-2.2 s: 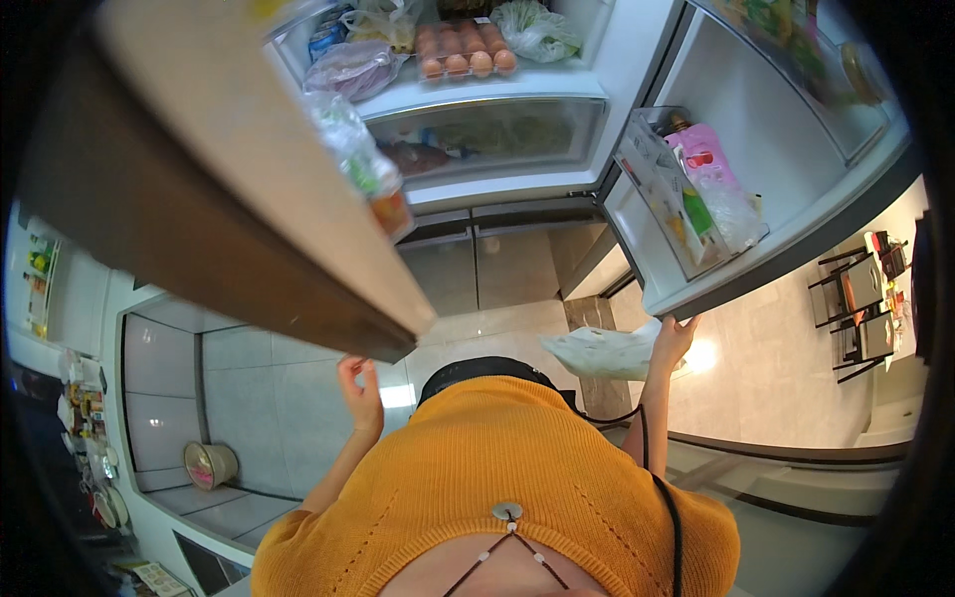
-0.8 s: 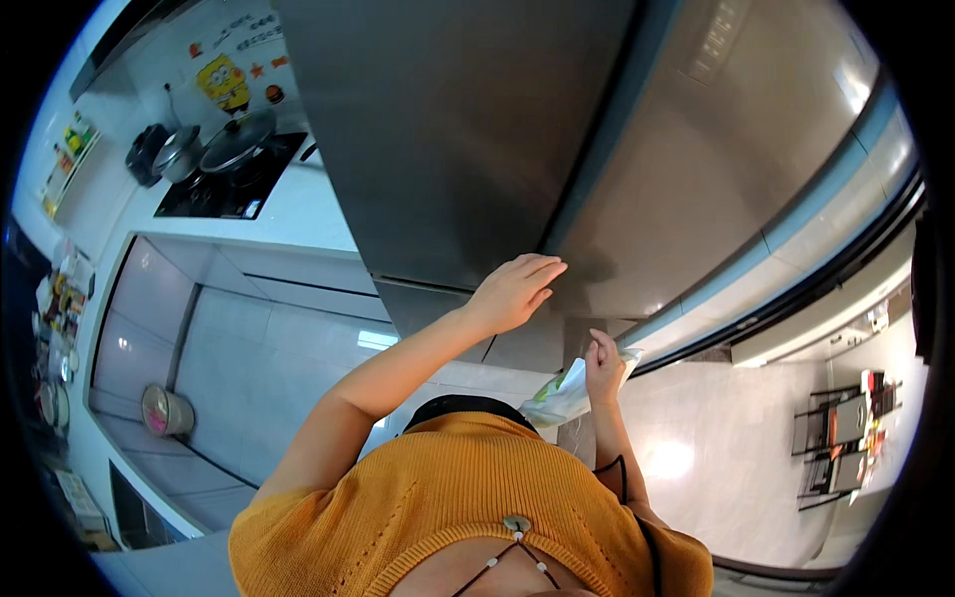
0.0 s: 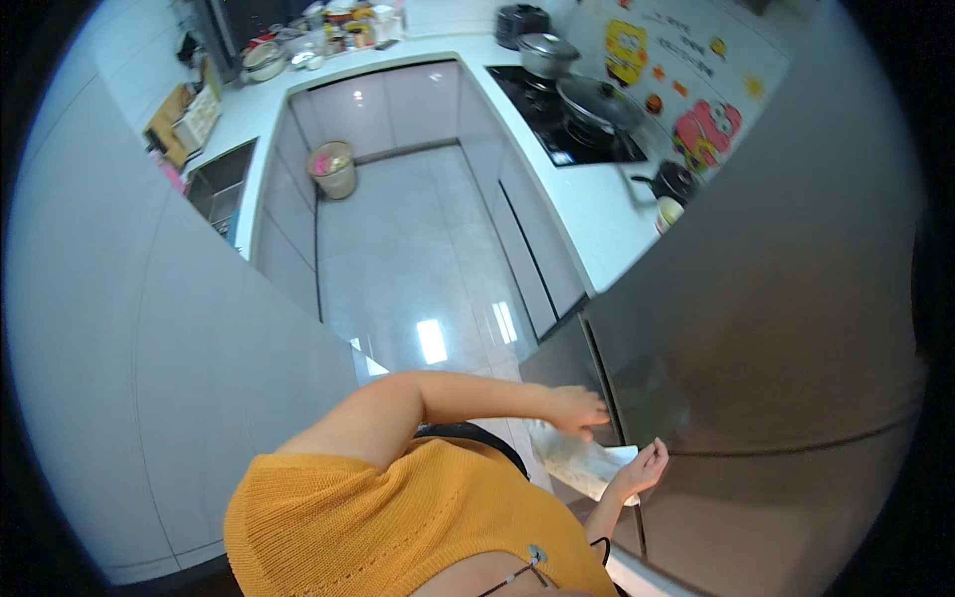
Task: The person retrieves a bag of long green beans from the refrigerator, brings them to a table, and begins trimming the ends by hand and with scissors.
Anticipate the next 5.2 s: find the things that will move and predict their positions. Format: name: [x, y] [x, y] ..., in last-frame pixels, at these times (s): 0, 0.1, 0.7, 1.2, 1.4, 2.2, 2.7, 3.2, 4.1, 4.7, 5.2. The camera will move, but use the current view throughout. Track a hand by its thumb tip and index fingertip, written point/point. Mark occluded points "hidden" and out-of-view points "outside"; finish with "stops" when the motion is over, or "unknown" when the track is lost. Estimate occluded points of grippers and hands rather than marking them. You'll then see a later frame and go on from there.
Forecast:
plastic bag of green beans: [582, 461] [571, 450] [483, 266] [420, 155] [407, 126] [285, 78] [260, 87] [248, 75] [251, 76] [260, 72] [280, 64]
nested beige plastic colanders: [263, 55] [263, 55] [263, 55] [263, 55] [263, 55] [263, 55] [263, 55] [263, 55] [258, 58] [257, 51] [269, 77]
left hand: [584, 441]/[605, 420] [553, 433]/[570, 410] [443, 274]/[442, 243] [378, 180]/[379, 175] [370, 158]/[370, 159] [257, 75]/[256, 75] [237, 81]/[237, 80] [235, 85]/[235, 82] [237, 83]/[237, 83] [246, 77]/[245, 78] [266, 70]/[265, 68]
right hand: [653, 447]/[656, 442] [642, 429]/[645, 423] [543, 215]/[546, 210] [462, 99]/[466, 94] [440, 79]/[442, 75] [310, 50]/[308, 50] [275, 71]/[273, 73] [275, 64]/[272, 63] [271, 65]/[271, 61] [272, 58]/[273, 54] [282, 85]/[282, 80]

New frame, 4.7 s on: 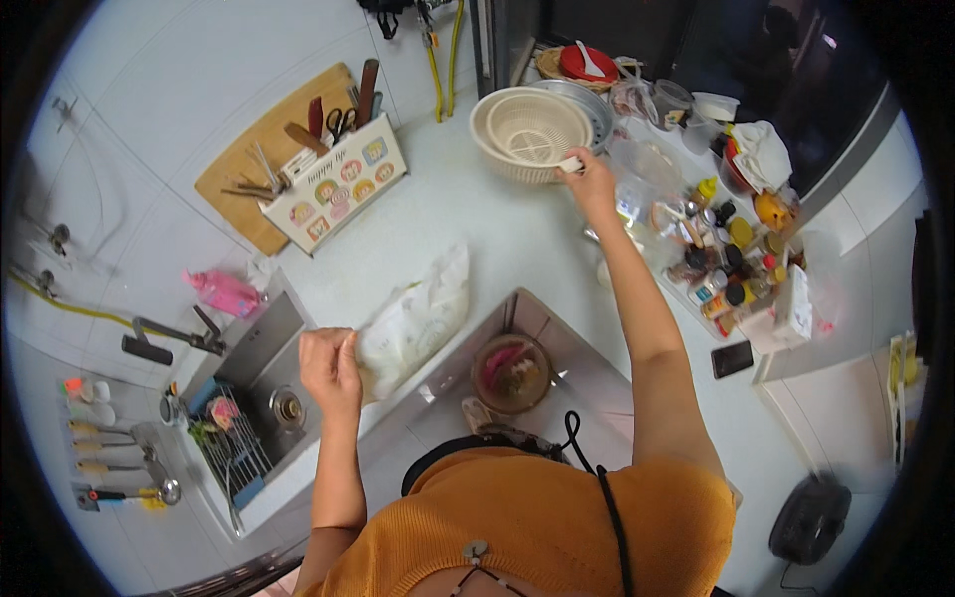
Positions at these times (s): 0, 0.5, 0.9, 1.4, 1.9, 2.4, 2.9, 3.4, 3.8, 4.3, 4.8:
plastic bag of green beans: [413, 327] [452, 394] [480, 339] [465, 329] [440, 342] [413, 433] [373, 553] outside outside outside outside
nested beige plastic colanders: [530, 131] [510, 227] [502, 228] [503, 239] [503, 239] [503, 239] [503, 239] [503, 239] [503, 239] [503, 239] hidden
perforated metal steamer tray: [592, 107] [592, 107] [592, 107] [570, 113] [565, 118] [505, 224] [353, 446] [286, 533] [268, 536] [253, 589] outside
left hand: [352, 336]/[349, 340] [390, 400]/[386, 406] [423, 372]/[420, 378] [408, 363]/[405, 369] [389, 377]/[386, 384] [359, 462]/[357, 469] [345, 575]/[346, 581] outside outside outside outside
right hand: [556, 174]/[569, 160] [530, 254]/[540, 241] [525, 266]/[525, 249] [550, 162]/[548, 157] [560, 145]/[561, 147] [535, 260]/[539, 256] [492, 401]/[490, 403] [398, 453]/[400, 450] [348, 437]/[347, 451] [256, 499]/[274, 507] outside

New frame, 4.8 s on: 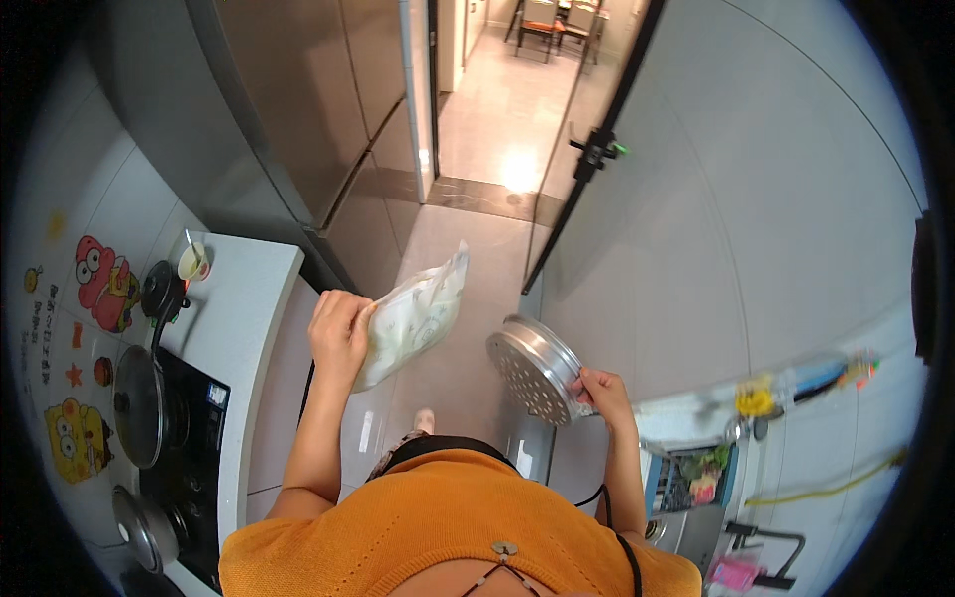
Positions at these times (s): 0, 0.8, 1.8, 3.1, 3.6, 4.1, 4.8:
plastic bag of green beans: [410, 318] [436, 114] [489, 64] [517, 53] [533, 36] [548, 31] [518, 28]
perforated metal steamer tray: [536, 370] [517, 93] [541, 132] [536, 124] [549, 75] [558, 52] [490, 14]
left hand: [371, 306]/[365, 309] [417, 110]/[412, 111] [476, 61]/[473, 59] [513, 51]/[511, 48] [526, 35]/[524, 32] [544, 30]/[543, 28] [531, 28]/[532, 26]
right hand: [583, 369]/[576, 385] [543, 132]/[543, 136] [561, 151]/[560, 152] [539, 129]/[536, 132] [552, 81]/[549, 82] [548, 46]/[544, 50] [460, 8]/[458, 11]

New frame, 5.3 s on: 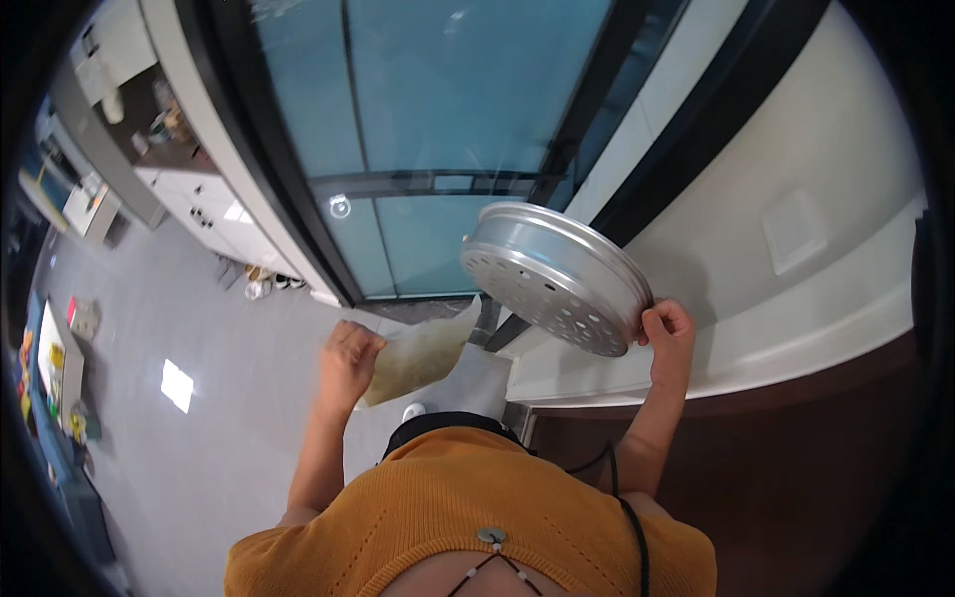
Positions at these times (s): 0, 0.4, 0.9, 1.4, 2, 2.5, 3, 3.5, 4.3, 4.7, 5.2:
plastic bag of green beans: [418, 357] [439, 332] [449, 358] [481, 436] outside hidden hidden hidden hidden hidden hidden
perforated metal steamer tray: [555, 279] [584, 306] [616, 343] outside hidden hidden hidden hidden hidden hidden hidden
left hand: [381, 344]/[376, 346] [412, 322]/[406, 323] [462, 327]/[465, 320] [483, 423]/[484, 419] outside unknown
right hand: [646, 307]/[649, 320] [692, 314]/[698, 285] [752, 367]/[744, 311] outside unknown

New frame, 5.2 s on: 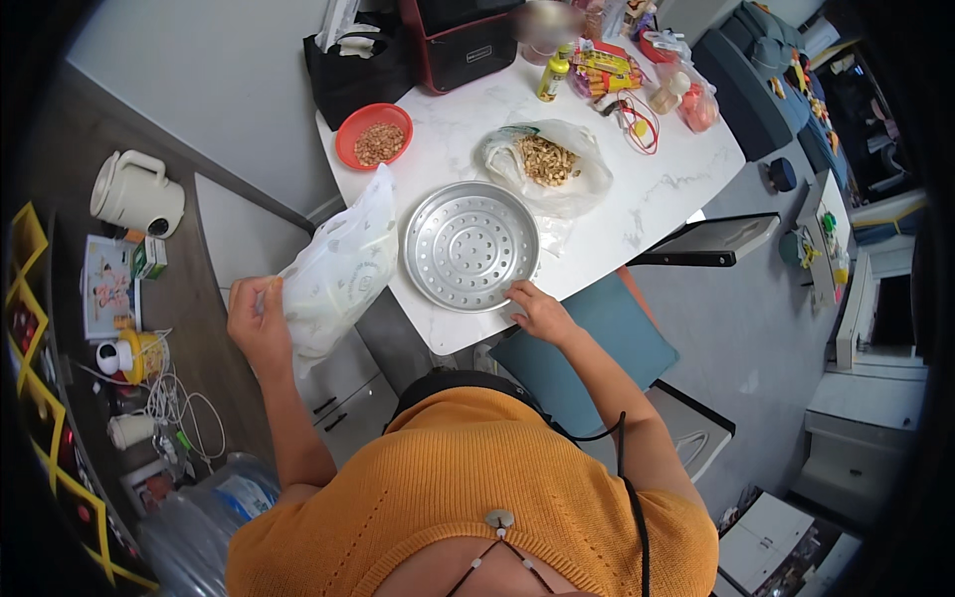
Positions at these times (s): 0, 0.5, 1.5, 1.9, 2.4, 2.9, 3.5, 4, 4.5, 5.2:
plastic bag of green beans: [339, 275] [326, 234] [342, 238] [344, 249] [354, 234] [371, 225] [424, 171] [494, 132] [473, 143] [428, 140]
perforated metal steamer tray: [472, 246] [457, 240] [481, 231] [481, 231] [481, 231] [481, 231] [481, 231] [502, 256] [493, 263] [500, 250]
plastic bag of peanut shells: [546, 166] [546, 166] [546, 166] [546, 162] [559, 171] [583, 188] stops
left hand: [275, 282]/[272, 287] [269, 240]/[265, 242] [273, 256]/[268, 261] [275, 264]/[273, 271] [285, 253]/[282, 259] [299, 239]/[295, 242] [373, 148]/[369, 148] [460, 114]/[457, 111] [418, 150]/[414, 150] [374, 157]/[370, 152]
right hand: [517, 317]/[509, 295] [512, 320]/[505, 299] [575, 233]/[575, 234] [564, 209]/[569, 222] [585, 215]/[591, 224] [617, 223]/[619, 232] [590, 273]/[588, 272] [550, 295]/[553, 294] [551, 295]/[560, 296] [560, 281]/[567, 284]

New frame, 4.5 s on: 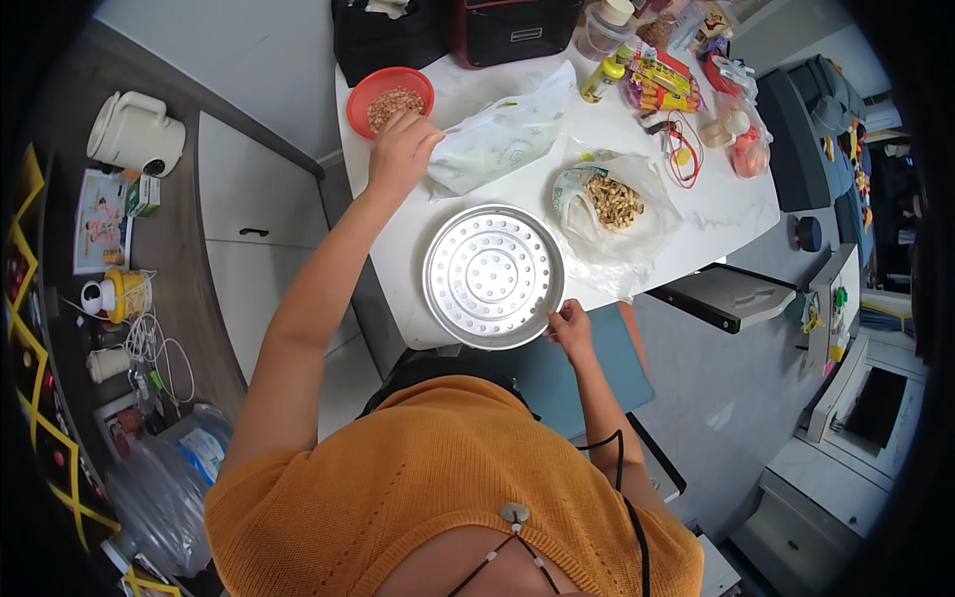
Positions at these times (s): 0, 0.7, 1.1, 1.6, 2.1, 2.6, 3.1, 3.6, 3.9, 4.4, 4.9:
plastic bag of green beans: [501, 137] [454, 119] [476, 129] [489, 135] [486, 147] [466, 146] [474, 151] [461, 139] stops
perforated metal steamer tray: [494, 276] [505, 257] [510, 268] [496, 266] [471, 262] stops
red bowl of peanuts: [389, 101] [389, 101] [389, 101] [389, 101] [389, 101] [389, 101] [378, 110] [283, 219] [229, 302] [164, 351] [153, 374]
left hand: [438, 135]/[432, 134] [391, 128]/[387, 121] [429, 146]/[427, 142] [434, 145]/[437, 142] [426, 177]/[429, 174] [381, 161]/[386, 170] [386, 135]/[389, 138] [301, 243]/[310, 241] [271, 306]/[282, 299] [216, 326]/[225, 322] [210, 338]/[218, 334]
right hand: [549, 310]/[557, 313] [561, 297]/[568, 302] [557, 315]/[563, 320] [555, 308]/[560, 312] [484, 193]/[485, 152] [470, 181]/[479, 168] [480, 195]/[487, 180] [442, 193]/[451, 168] [412, 224]/[411, 209] [245, 296]/[249, 276] [221, 331]/[213, 309]

